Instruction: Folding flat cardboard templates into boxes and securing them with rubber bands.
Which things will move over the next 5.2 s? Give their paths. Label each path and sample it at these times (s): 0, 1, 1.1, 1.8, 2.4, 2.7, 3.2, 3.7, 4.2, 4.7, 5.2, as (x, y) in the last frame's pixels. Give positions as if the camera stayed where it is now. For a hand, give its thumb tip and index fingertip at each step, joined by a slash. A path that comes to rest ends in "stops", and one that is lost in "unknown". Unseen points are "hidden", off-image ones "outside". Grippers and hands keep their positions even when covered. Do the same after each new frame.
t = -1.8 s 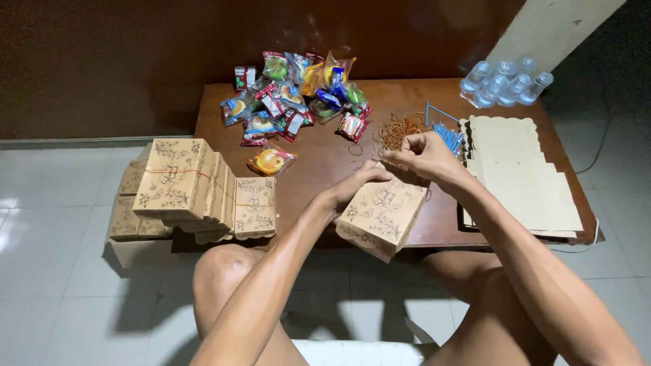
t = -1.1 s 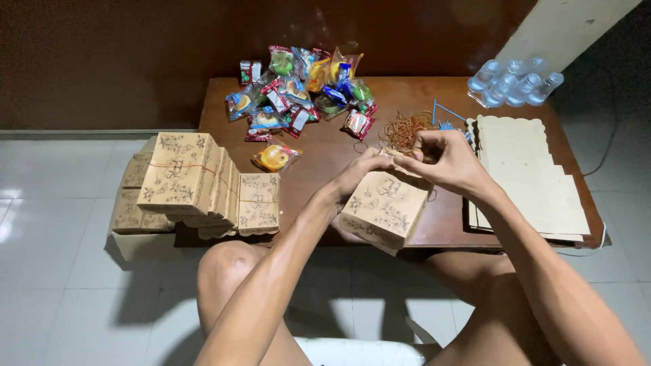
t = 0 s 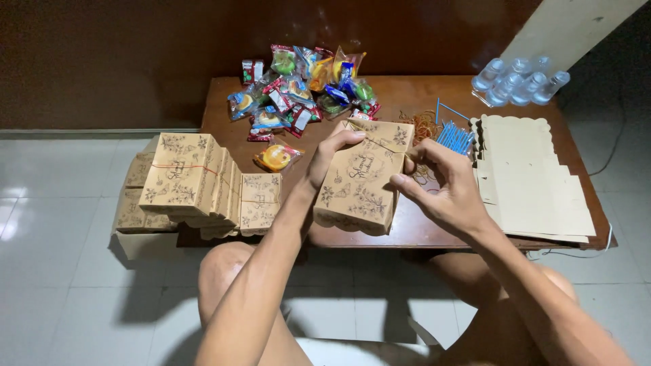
floral-printed kraft cardboard box: (364, 175) (399, 155) (402, 147) (402, 148) (386, 151) (376, 141) (376, 144) (383, 149) (381, 153) (364, 148) (324, 136)
thin rubber band: (380, 143) (390, 119) (395, 119) (399, 132) (378, 137) (372, 134) (372, 135) (377, 141) (378, 145) (365, 140) (330, 126)
left hand: (359, 136)/(363, 126) (354, 122)/(347, 128) (368, 133)/(360, 141) (357, 138)/(360, 141) (384, 147)/(353, 132) (369, 144)/(344, 130) (374, 142)/(363, 137) (387, 137)/(351, 133) (391, 135)/(348, 136) (362, 136)/(342, 139) (294, 104)/(291, 105)
right hand: (392, 180)/(406, 172) (420, 160)/(408, 129) (419, 154)/(410, 126) (398, 156)/(424, 137) (403, 137)/(411, 152) (403, 133)/(411, 155) (403, 134)/(403, 155) (388, 142)/(386, 140) (383, 148)/(387, 140) (375, 147)/(376, 148) (340, 137)/(342, 143)

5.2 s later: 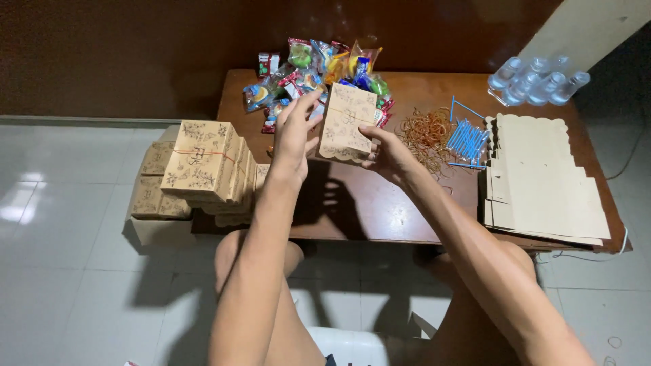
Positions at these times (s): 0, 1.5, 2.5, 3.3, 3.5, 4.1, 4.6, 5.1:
floral-printed kraft cardboard box: (348, 123) (283, 188) (274, 183) stops
flat scalloped cardboard box template: (541, 177) (541, 177) (541, 177) (545, 175) (547, 174) (554, 161) (575, 125) (455, 140)
left hand: (319, 91)/(313, 94) (283, 96)/(294, 93) (334, 109)/(344, 111) (376, 123)/(380, 129) (366, 114)/(371, 119) (354, 119)/(356, 125) (357, 126)/(358, 132) (374, 126)/(374, 141)
right hand: (359, 128)/(359, 134) (276, 186)/(294, 187) (494, 195)/(515, 200) (532, 201)/(533, 202) (540, 188)/(549, 191) (560, 158)/(561, 155) (588, 107)/(622, 100) (440, 120)/(451, 92)

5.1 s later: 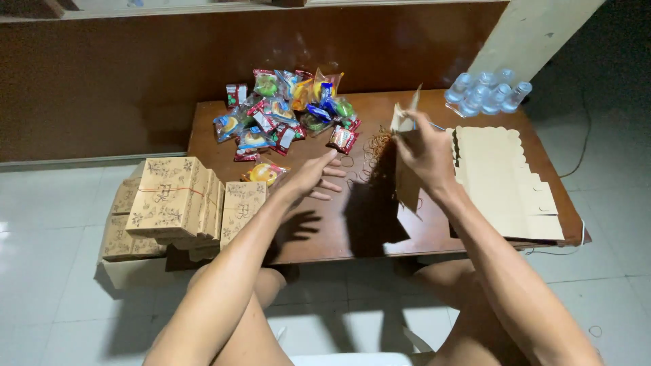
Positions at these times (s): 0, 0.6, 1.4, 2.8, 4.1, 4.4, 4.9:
flat scalloped cardboard box template: (409, 158) (359, 187) (358, 192) (366, 182) stops
left hand: (336, 149)/(340, 163) (331, 190)/(309, 192) (317, 206)/(317, 204) (344, 208)/(345, 211) (344, 201)/(344, 205) (343, 200)/(343, 205) (341, 208)/(344, 207)
right hand: (396, 140)/(402, 114) (323, 224)/(330, 203) (333, 228)/(337, 229) (348, 210)/(350, 209) (347, 204)/(347, 201) stops

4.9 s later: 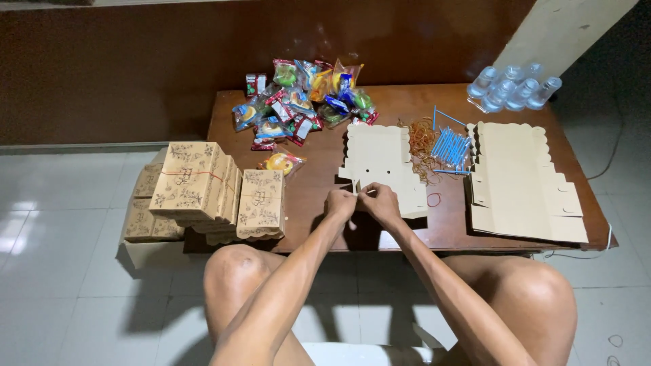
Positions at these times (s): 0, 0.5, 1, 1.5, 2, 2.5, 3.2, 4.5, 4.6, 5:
flat scalloped cardboard box template: (380, 172) (381, 173) (383, 174) (381, 174) (376, 176) (375, 176) (362, 179) stops
left hand: (355, 199)/(357, 199) (361, 200)/(360, 202) (358, 203)/(361, 206) (363, 199)/(360, 208) (355, 205)/(347, 206) (401, 235)/(392, 220) (386, 216)/(382, 221) (377, 206)/(382, 210) stops
right hand: (360, 195)/(361, 194) (363, 201)/(361, 196) (362, 205)/(361, 200) (363, 206)/(361, 200) (370, 201)/(374, 200) (404, 212)/(425, 210) (404, 212)/(406, 213) (384, 212)/(391, 207) (384, 212)/(390, 208) (380, 215)/(387, 210)

